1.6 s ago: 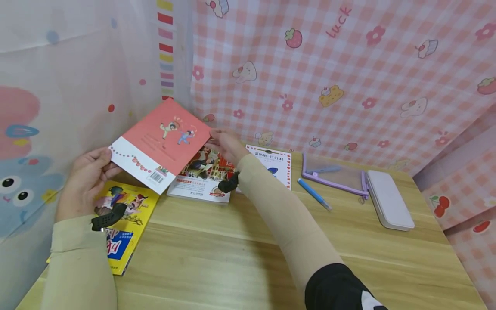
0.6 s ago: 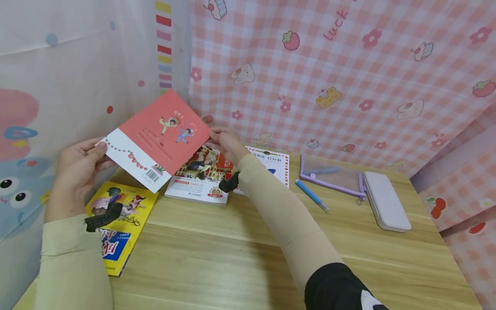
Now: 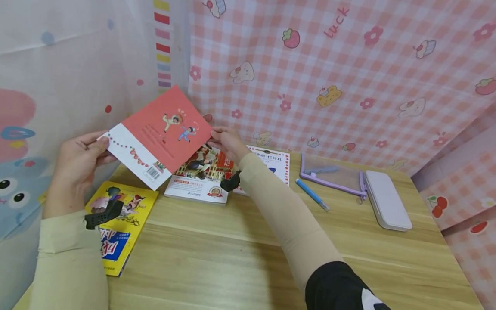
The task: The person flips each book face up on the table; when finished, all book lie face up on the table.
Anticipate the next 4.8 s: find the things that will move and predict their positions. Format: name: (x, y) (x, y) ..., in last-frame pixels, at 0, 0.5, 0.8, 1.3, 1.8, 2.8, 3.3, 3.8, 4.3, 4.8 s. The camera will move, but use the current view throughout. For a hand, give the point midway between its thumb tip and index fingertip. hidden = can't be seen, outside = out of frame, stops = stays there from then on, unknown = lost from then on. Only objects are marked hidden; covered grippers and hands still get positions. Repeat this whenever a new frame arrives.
red and white book: (157, 138) (155, 138) (156, 137) (157, 138) (157, 140) (158, 137) (158, 141) (161, 147) (166, 150) (163, 141)
left hand: (117, 134) (115, 133) (115, 134) (119, 135) (121, 132) (117, 130) (117, 133) (121, 138) (133, 162) (136, 180)
right hand: (210, 131) (208, 133) (208, 134) (208, 135) (207, 135) (204, 118) (202, 113) (203, 110) (205, 111) (209, 107)

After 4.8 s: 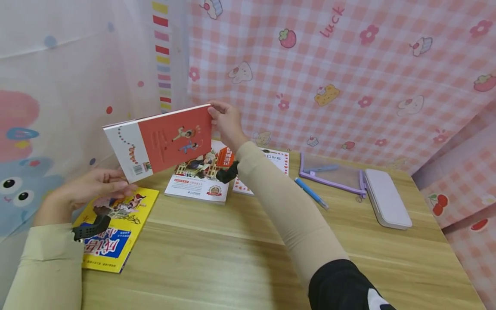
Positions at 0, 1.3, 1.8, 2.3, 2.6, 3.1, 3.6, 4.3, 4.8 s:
red and white book: (163, 141) (162, 138) (167, 148) (167, 147) (167, 148) (164, 150) (161, 155) (158, 159) (156, 156)
left hand: (136, 180) (131, 172) (134, 168) (133, 166) (131, 165) (132, 165) (127, 168) (124, 172) (120, 170)
right hand: (208, 107) (208, 107) (210, 110) (211, 111) (211, 113) (204, 128) (196, 138) (190, 150) (185, 151)

